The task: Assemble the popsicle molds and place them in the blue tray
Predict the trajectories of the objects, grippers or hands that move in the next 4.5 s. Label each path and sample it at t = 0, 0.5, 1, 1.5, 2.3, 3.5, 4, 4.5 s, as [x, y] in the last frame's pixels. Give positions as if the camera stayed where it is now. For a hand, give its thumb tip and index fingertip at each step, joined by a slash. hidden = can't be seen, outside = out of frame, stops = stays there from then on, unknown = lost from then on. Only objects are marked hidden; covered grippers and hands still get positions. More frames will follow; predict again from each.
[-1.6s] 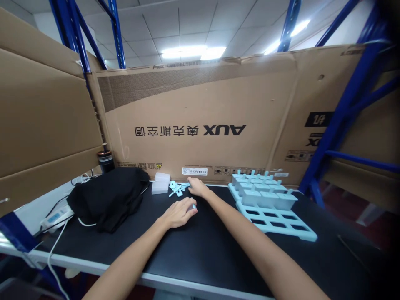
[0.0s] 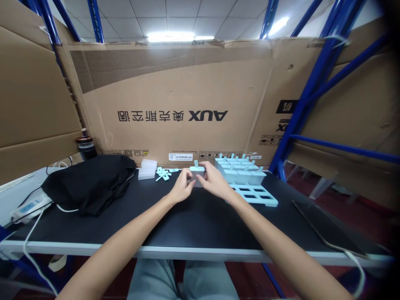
translucent mold cup: [197, 178] [252, 184] [261, 185] stops
light blue mold lid: [197, 169] [252, 176] [261, 178] stops
light blue popsicle stick: [196, 163] [252, 170] [258, 171] [265, 173] stops
translucent mold cup: hidden hidden hidden [147, 168] [162, 175] [170, 185] [169, 185] [164, 180]
light blue mold lid: hidden [182, 176] [182, 176] [182, 176] [193, 171] [174, 182] [172, 183] [166, 178]
left hand: [194, 181]/[192, 178] [251, 190]/[245, 182] [243, 206]/[237, 199] [148, 170]/[141, 162] [166, 181]/[163, 171] [177, 189]/[180, 180] [177, 185]/[179, 181] [170, 179]/[171, 182]
right hand: [198, 176]/[197, 166] [250, 180]/[254, 172] [255, 183]/[260, 173] [208, 175]/[204, 170] [192, 173]/[191, 174] [175, 180]/[174, 179] [177, 180]/[173, 179] [170, 175]/[168, 173]

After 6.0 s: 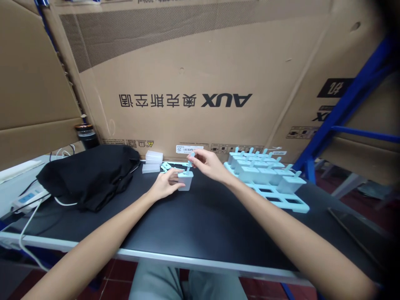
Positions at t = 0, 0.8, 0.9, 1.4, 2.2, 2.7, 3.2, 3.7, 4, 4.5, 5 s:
translucent mold cup: [184, 182] [239, 174] [259, 175] [279, 184] [275, 185] stops
light blue mold lid: [186, 174] [238, 166] [259, 166] [276, 175] stops
light blue popsicle stick: [189, 162] [240, 160] [260, 160] hidden hidden [277, 171] stops
translucent mold cup: hidden [151, 169] [151, 169] [151, 169] [151, 169] [158, 172] [174, 171] [177, 175] [176, 176] [172, 175] [164, 170]
light blue mold lid: hidden hidden hidden hidden [190, 165] [189, 164] [191, 164] [183, 172] [182, 174] [176, 173] [167, 168]
left hand: [185, 187]/[183, 173] [236, 181]/[228, 172] [252, 188]/[243, 173] [248, 207]/[245, 195] [173, 172]/[172, 168] [156, 178]/[152, 172] [177, 178]/[173, 167] [186, 185]/[187, 169] [183, 182]/[181, 161] [178, 176]/[180, 169] [168, 171]/[170, 166]
right hand: [192, 157]/[190, 161] [235, 174]/[240, 160] [254, 173]/[261, 161] [271, 181]/[280, 173] [236, 176]/[237, 165] [189, 169]/[190, 169] [192, 161]/[192, 157] [185, 169]/[183, 166] [184, 172]/[182, 169] [178, 170]/[175, 170] [174, 172]/[176, 167]

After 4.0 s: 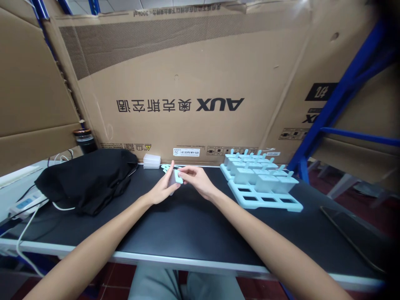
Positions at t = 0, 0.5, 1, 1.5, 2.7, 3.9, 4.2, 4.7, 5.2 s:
translucent mold cup: [173, 178] [169, 177] [161, 173] [173, 181] [254, 182] [252, 185] stops
light blue mold lid: [178, 176] [173, 175] [164, 170] [173, 173] [252, 174] [252, 178] stops
light blue popsicle stick: hidden hidden [171, 167] [178, 158] hidden [254, 172] stops
translucent mold cup: [152, 158] [152, 158] [152, 158] [152, 158] [152, 158] [152, 160] [158, 158] [178, 179] [179, 182]
light blue mold lid: hidden hidden hidden hidden [174, 174] [184, 174] [192, 172] [183, 173] [184, 177]
left hand: [179, 184]/[177, 164] [174, 178]/[176, 172] [165, 174]/[167, 168] [173, 182]/[172, 172] [165, 176]/[163, 175] [150, 163]/[148, 159] [159, 163]/[152, 153] [182, 186]/[178, 169] [182, 189]/[183, 172]
right hand: [180, 174]/[178, 171] [174, 172]/[171, 173] [171, 174]/[174, 170] [178, 158]/[181, 157] [248, 180]/[257, 173] [186, 177]/[186, 175] [197, 173]/[196, 174] [188, 174]/[189, 175] [184, 179]/[187, 183]

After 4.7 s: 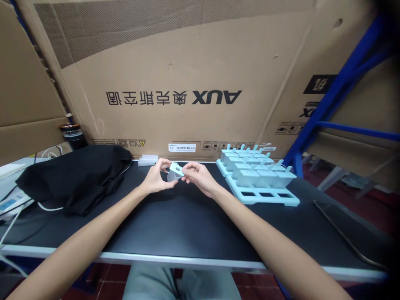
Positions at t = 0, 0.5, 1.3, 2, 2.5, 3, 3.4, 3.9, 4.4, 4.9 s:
translucent mold cup: [172, 175] [173, 179] [164, 174] [170, 181] [170, 181] [170, 179] [167, 183] [168, 185] [169, 182] [167, 177]
light blue mold lid: [177, 169] [178, 173] [168, 173] [175, 179] [176, 178] [172, 172] [171, 172] [172, 173] [172, 171] [171, 168]
light blue popsicle stick: hidden hidden hidden [178, 168] [182, 168] [185, 164] [182, 167] [181, 169] [183, 176] [186, 161]
left hand: [176, 183]/[172, 165] [176, 185]/[177, 168] [170, 176]/[171, 172] [177, 187]/[178, 173] [179, 187]/[180, 171] [169, 169]/[175, 170] [166, 166]/[175, 173] [168, 167]/[177, 175] [171, 170]/[174, 172] [168, 166]/[169, 170]
right hand: [182, 171]/[184, 171] [179, 176]/[182, 180] [167, 176]/[167, 174] [175, 173]/[177, 178] [179, 173]/[178, 174] [176, 170]/[176, 170] [177, 172]/[174, 174] [178, 175]/[175, 177] [179, 176]/[172, 171] [189, 163]/[179, 163]

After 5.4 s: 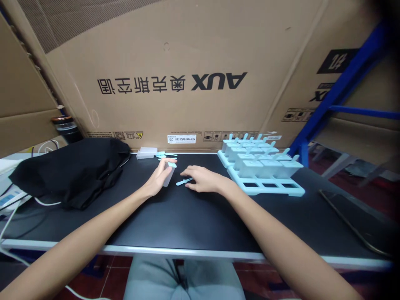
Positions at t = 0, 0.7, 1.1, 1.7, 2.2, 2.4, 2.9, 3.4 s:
translucent mold cup: [174, 172] [185, 175] [227, 166] [302, 181] stops
light blue mold lid: [176, 163] [185, 166] [227, 157] [304, 171] stops
light blue popsicle stick: [183, 182] [189, 156] [227, 151] [274, 159] [310, 165] stops
translucent mold cup: [148, 152] [148, 152] [148, 152] [148, 152] [148, 152] [148, 152] [148, 151] [158, 155]
right hand: [188, 183]/[180, 177] [190, 163]/[190, 158] [224, 168]/[230, 148] [292, 178]/[308, 164] [293, 176]/[325, 157] [226, 173]/[223, 165] [162, 161]/[162, 159] [177, 162]/[178, 156]

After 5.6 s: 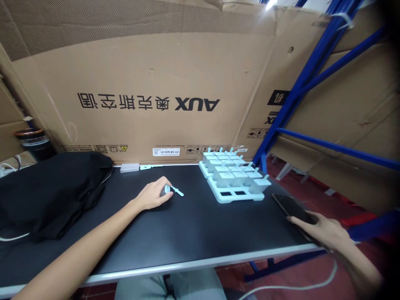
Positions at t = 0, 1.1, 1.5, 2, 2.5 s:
translucent mold cup: [164, 192] [177, 188] [166, 186] [170, 186] [171, 187]
light blue mold lid: [168, 189] [177, 183] [165, 182] [170, 183] [171, 183]
light blue popsicle stick: [177, 191] [176, 187] [175, 186] [178, 174] [185, 175]
left hand: [171, 193]/[171, 188] [169, 195]/[171, 171] [165, 191]/[167, 182] stops

